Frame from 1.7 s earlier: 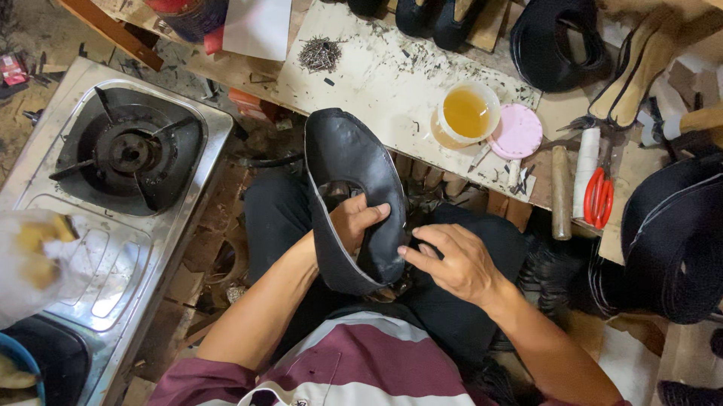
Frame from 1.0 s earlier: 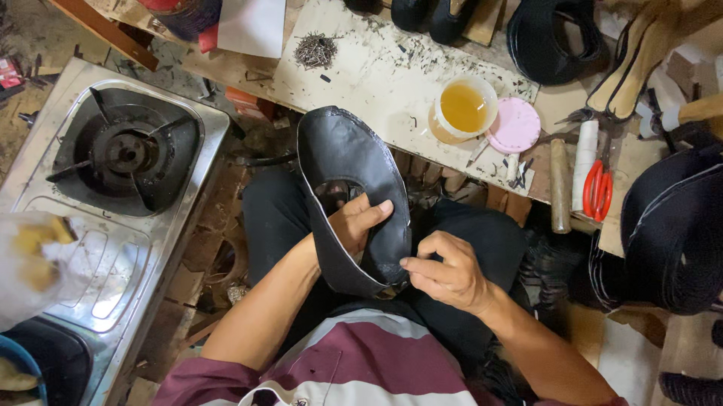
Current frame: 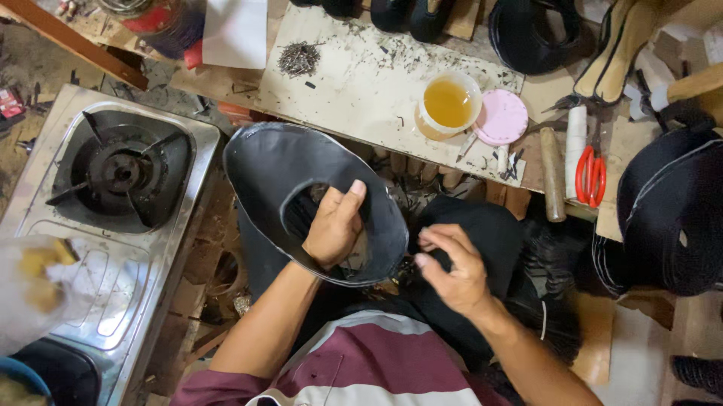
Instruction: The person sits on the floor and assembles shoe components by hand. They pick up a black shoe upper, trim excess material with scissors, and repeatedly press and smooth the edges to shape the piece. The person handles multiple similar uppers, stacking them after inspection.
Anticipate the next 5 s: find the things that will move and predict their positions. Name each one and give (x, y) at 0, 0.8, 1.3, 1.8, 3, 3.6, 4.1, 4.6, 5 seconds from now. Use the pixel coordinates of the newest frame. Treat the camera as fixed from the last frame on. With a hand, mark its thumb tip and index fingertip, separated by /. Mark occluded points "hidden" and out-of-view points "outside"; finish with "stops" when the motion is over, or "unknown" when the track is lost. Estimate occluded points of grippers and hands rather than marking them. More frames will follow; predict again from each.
black shoe upper: (314, 203) (632, 335) outside outside hidden hidden hidden hidden hidden
stack of nested black shoe uppers: (673, 212) (673, 212) (673, 212) (673, 212) (673, 212) (673, 212) outside outside outside
left hand: (357, 189)/(364, 201) outside unknown
right hand: (420, 262)/(425, 233) (639, 371)/outside outside outside (460, 389)/(465, 388) (555, 342)/(566, 331) (646, 306)/(696, 278) (673, 333)/outside (674, 344)/outside

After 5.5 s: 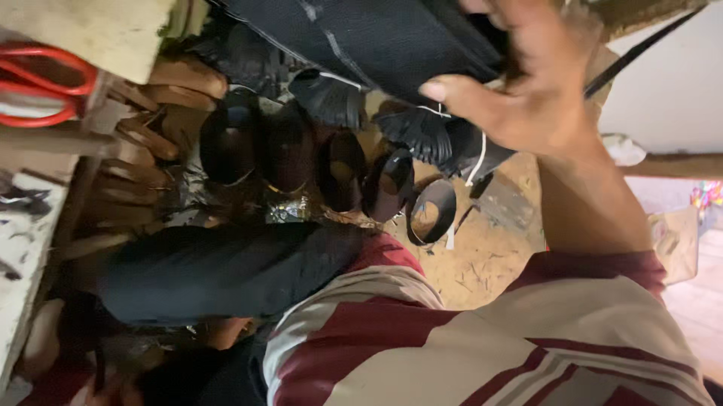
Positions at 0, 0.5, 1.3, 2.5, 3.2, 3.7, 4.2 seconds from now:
stack of nested black shoe uppers: (378, 43) (401, 35) outside outside stops
left hand: (134, 363)/(121, 361) (136, 361)/(128, 361) (83, 381)/(83, 384) (61, 386)/(62, 394) (99, 370)/(95, 377) (110, 357)/(99, 365) (107, 361)/(97, 370)
right hand: (433, 89)/outside (449, 86)/outside (154, 1)/outside outside (212, 42)/(184, 23) (264, 166)/(246, 153) (209, 82)/(180, 58)

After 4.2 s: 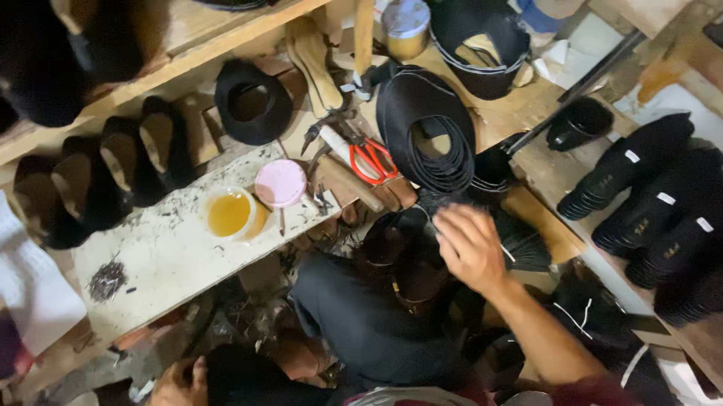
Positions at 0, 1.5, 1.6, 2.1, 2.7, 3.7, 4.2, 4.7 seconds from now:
stack of nested black shoe uppers: (425, 130) (283, 365) (267, 362) (295, 312) (303, 324) (301, 318) (302, 318) (307, 324)
left hand: (204, 350)/(193, 351) (255, 378)/(270, 340) (261, 386)/(275, 345) (320, 359)/(302, 315) (330, 376)/(321, 342) (337, 375)/(332, 358) (335, 376)/(333, 359) (335, 384)/(338, 362)
right hand: (440, 236)/(438, 218) outside outside/(343, 391) (373, 349)/(354, 318) (334, 330)/(316, 307) (328, 295)/(310, 261) (334, 296)/(312, 274) (337, 303)/(309, 273)

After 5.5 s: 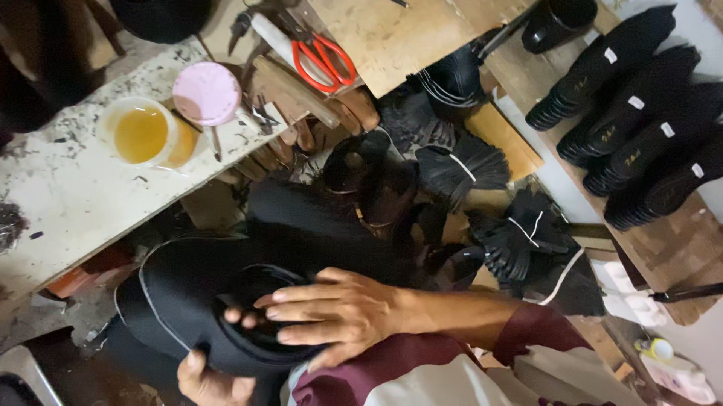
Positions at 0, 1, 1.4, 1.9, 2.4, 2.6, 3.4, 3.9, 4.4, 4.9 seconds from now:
stack of nested black shoe uppers: (220, 307) (353, 127) (387, 7) outside outside stops
black shoe upper: hidden hidden hidden hidden hidden hidden outside outside (166, 236) (161, 216)
left hand: (195, 355)/(228, 310) (232, 308)/(253, 266) (222, 277)/(235, 247) (151, 283)/(133, 272) (178, 272)/(159, 259) (169, 267)/(149, 258) outside outside (198, 330)/(196, 297) (163, 303)/(168, 295)
right hand: (313, 373)/(282, 336) (383, 230)/(400, 192) (361, 90)/(362, 17) (331, 61)/outside (269, 150)/(252, 116) (264, 170)/(244, 144) (247, 174)/(234, 161) (249, 186)/(231, 171) (196, 188)/(189, 126) (204, 257)/(157, 202)

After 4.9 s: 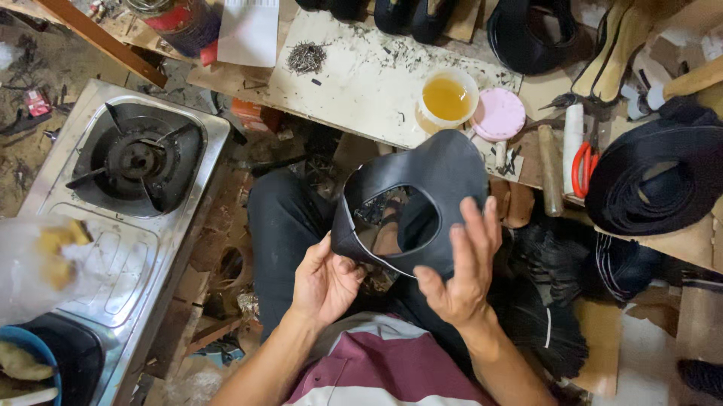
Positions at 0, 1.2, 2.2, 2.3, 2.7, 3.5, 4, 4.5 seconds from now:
black shoe upper: (412, 205) (387, 233) (378, 213) (380, 209) (386, 208) (321, 291) (316, 247) (332, 220)
left hand: (325, 238)/(337, 239) (364, 237)/(367, 243) (348, 229)/(359, 221) (349, 233)/(355, 229) (352, 236)/(359, 235) (381, 245)/(383, 232) (388, 232)/(371, 243) (378, 227)/(370, 227)
right hand: (414, 262)/(457, 218) (407, 249)/(426, 203) (400, 256)/(416, 213) (400, 258)/(414, 215) (410, 251)/(427, 213) (399, 237)/(407, 206) (404, 234)/(411, 208) (409, 234)/(417, 207)

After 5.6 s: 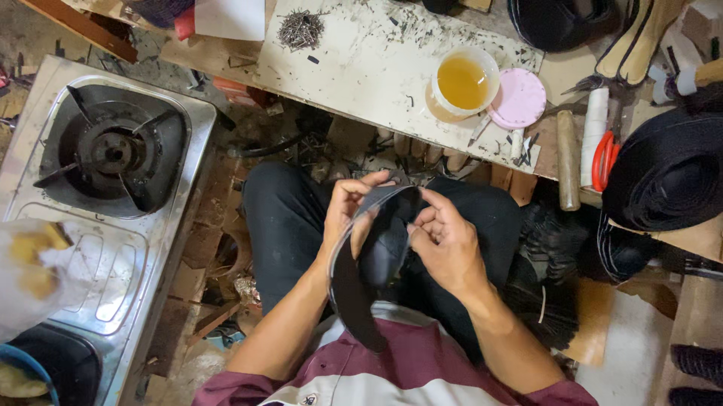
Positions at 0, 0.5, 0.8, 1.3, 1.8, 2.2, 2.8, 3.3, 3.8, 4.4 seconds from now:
black shoe upper: (371, 254) (311, 262) (329, 220) (417, 212) (396, 191) (401, 186) (376, 161) (401, 158) (418, 161) (420, 179)
left hand: (376, 200)/(369, 191) (398, 228)/(385, 229) (370, 219)/(355, 227) (368, 220)/(372, 190) (376, 211)/(376, 186) (372, 208)/(371, 177) (358, 196)/(364, 163) (360, 192)/(360, 155) (366, 191)/(368, 154) (366, 195)/(371, 157)
right hand: (412, 231)/(421, 193) (404, 237)/(414, 189) (418, 233)/(421, 190) (397, 242)/(410, 214) (386, 228)/(399, 196) (449, 159)/(468, 126) (438, 126)/(459, 89) (417, 203)/(410, 179) (399, 208)/(395, 173) (381, 219)/(372, 189)

